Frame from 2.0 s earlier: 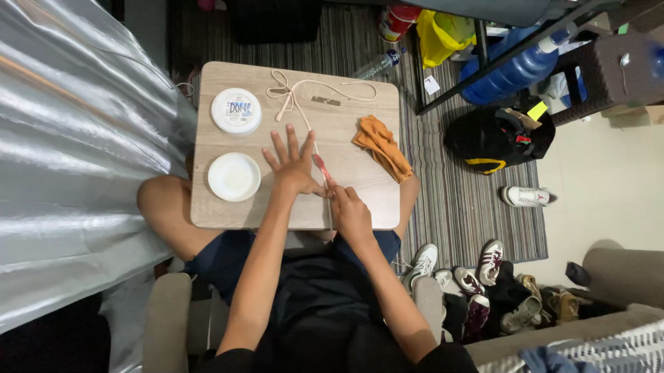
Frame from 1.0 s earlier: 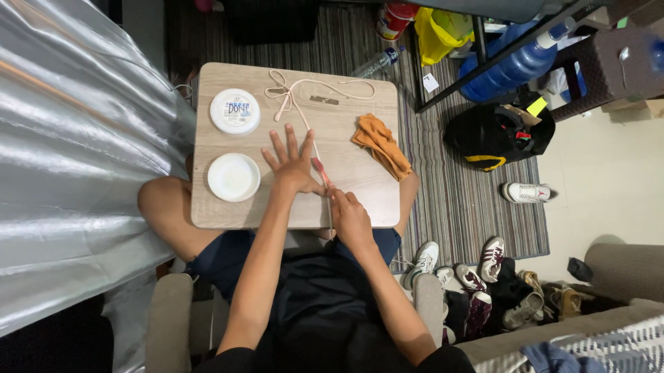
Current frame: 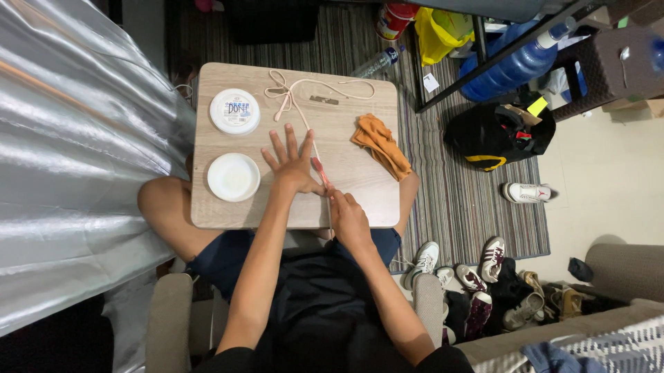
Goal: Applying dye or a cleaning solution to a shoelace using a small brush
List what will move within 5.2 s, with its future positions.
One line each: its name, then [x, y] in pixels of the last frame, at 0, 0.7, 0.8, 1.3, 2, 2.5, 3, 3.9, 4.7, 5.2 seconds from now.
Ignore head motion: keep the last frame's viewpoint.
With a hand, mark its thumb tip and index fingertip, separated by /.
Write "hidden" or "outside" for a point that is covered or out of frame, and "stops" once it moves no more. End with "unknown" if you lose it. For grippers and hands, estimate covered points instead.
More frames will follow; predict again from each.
red toothbrush: [325, 178] [324, 179] [324, 179] [325, 178] [325, 181] [324, 178] [327, 180] [333, 193] [332, 184] [335, 190]
left hand: [322, 196]/[308, 132] [322, 196]/[309, 132] [322, 196]/[309, 132] [326, 192]/[313, 141] [326, 194]/[315, 147] stops
right hand: [334, 199]/[330, 192] [333, 200]/[330, 191] [333, 200]/[329, 191] [332, 198]/[328, 189] [335, 201]/[331, 191] [336, 199]/[330, 188] [338, 200]/[333, 195] [344, 212]/[338, 202] [352, 201]/[341, 193] [359, 209]/[345, 203]

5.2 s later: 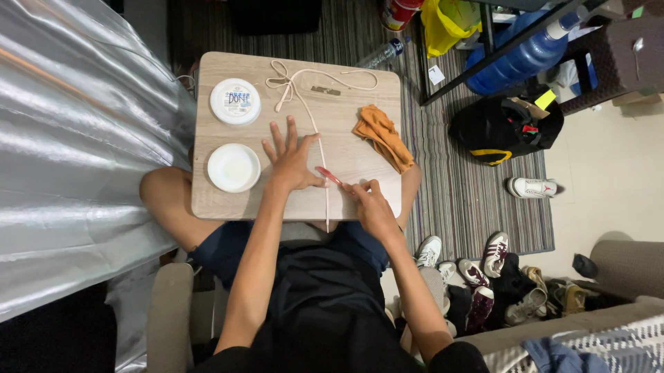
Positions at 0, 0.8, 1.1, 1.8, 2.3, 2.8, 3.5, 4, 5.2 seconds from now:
red toothbrush: [337, 181] [342, 160] [344, 172] [340, 178] [340, 167] [340, 172] stops
right hand: [361, 201]/[347, 194] [362, 176]/[347, 162] [367, 188]/[349, 176] [366, 191]/[349, 186] [363, 177]/[347, 173] [362, 183]/[354, 184] [368, 184]/[354, 181] stops

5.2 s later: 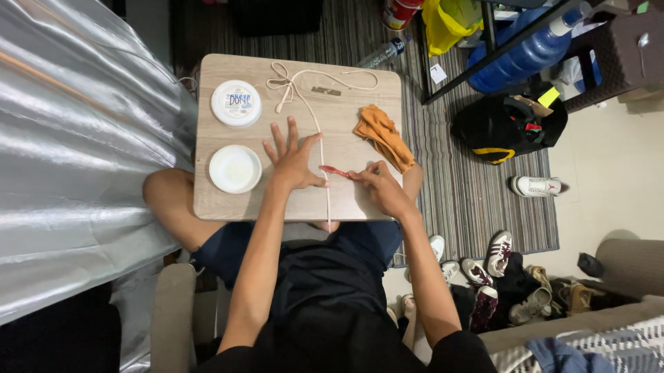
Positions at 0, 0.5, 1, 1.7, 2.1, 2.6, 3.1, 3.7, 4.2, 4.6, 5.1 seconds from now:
red toothbrush: [342, 173] [344, 166] [339, 163] [342, 168] [338, 160] [341, 168] [343, 177] [344, 177] [337, 185] stops
right hand: [371, 184]/[353, 180] [370, 180]/[350, 176] [364, 175]/[346, 170] [369, 179]/[351, 178] [365, 171]/[346, 166] [367, 178]/[352, 176] [371, 184]/[356, 185] [375, 185]/[357, 182] [354, 208]/[344, 194] [351, 211]/[343, 194] [349, 204]/[344, 191]

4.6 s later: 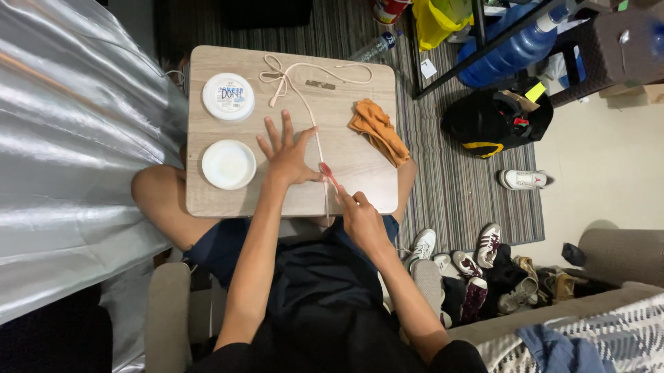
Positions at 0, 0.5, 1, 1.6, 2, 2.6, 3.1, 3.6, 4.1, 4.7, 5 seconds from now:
red toothbrush: [333, 181] [334, 177] [334, 177] [326, 163] [330, 178] [329, 172] [330, 177] [331, 180] [332, 182] [331, 173] [331, 199]
left hand: [324, 182]/[315, 129] [322, 182]/[314, 129] [321, 181]/[315, 129] [324, 181]/[315, 129] [323, 181]/[315, 129] [323, 180]/[315, 128] [323, 182]/[315, 129] [322, 181]/[315, 128] [323, 181]/[315, 128] [315, 155]/[316, 129] [308, 146]/[317, 130]
right hand: [347, 205]/[339, 189] [345, 199]/[340, 186] [346, 200]/[339, 186] [337, 190]/[331, 173] [341, 200]/[336, 187] [340, 195]/[335, 182] [342, 201]/[335, 187] [340, 201]/[336, 188] [343, 206]/[336, 190] [341, 198]/[334, 181] [344, 227]/[337, 208]

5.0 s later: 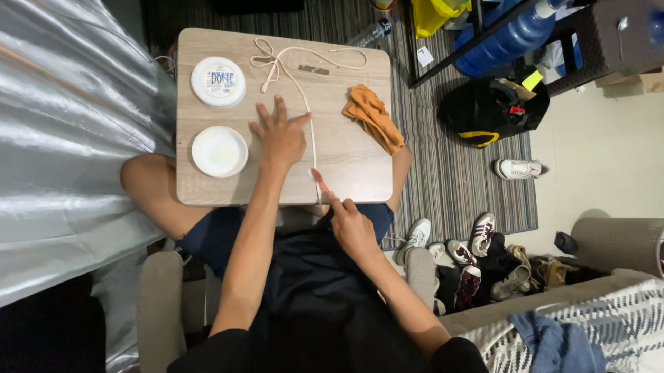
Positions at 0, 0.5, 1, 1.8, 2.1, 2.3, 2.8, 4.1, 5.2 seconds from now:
red toothbrush: [325, 188] [328, 166] [322, 168] [320, 186] [317, 164] [317, 183] [318, 180] [312, 191] [319, 176]
right hand: [338, 215]/[331, 197] [342, 190]/[335, 178] [338, 190]/[328, 177] [339, 208]/[328, 193] [331, 187]/[323, 175] [330, 206]/[327, 196] [332, 201]/[330, 196] [330, 210]/[324, 201] [337, 197]/[325, 183]

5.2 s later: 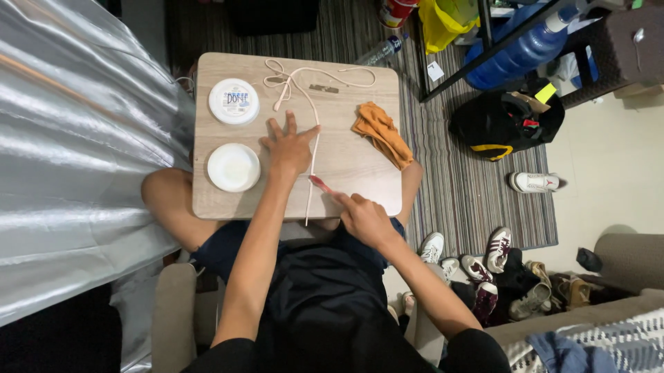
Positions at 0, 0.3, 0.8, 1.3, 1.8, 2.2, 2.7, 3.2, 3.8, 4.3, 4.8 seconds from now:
red toothbrush: [328, 190] [329, 163] [327, 158] [326, 162] [321, 183] [321, 189] [331, 159] [329, 155] [341, 197] [337, 182] [342, 182]
right hand: [346, 211]/[334, 197] [343, 187]/[335, 176] [343, 180]/[335, 168] [342, 184]/[335, 173] [342, 202]/[333, 190] [341, 211]/[335, 203] [356, 177]/[341, 164] [354, 174]/[338, 161] [366, 200]/[356, 197] [363, 193]/[351, 188] [363, 193]/[349, 187]

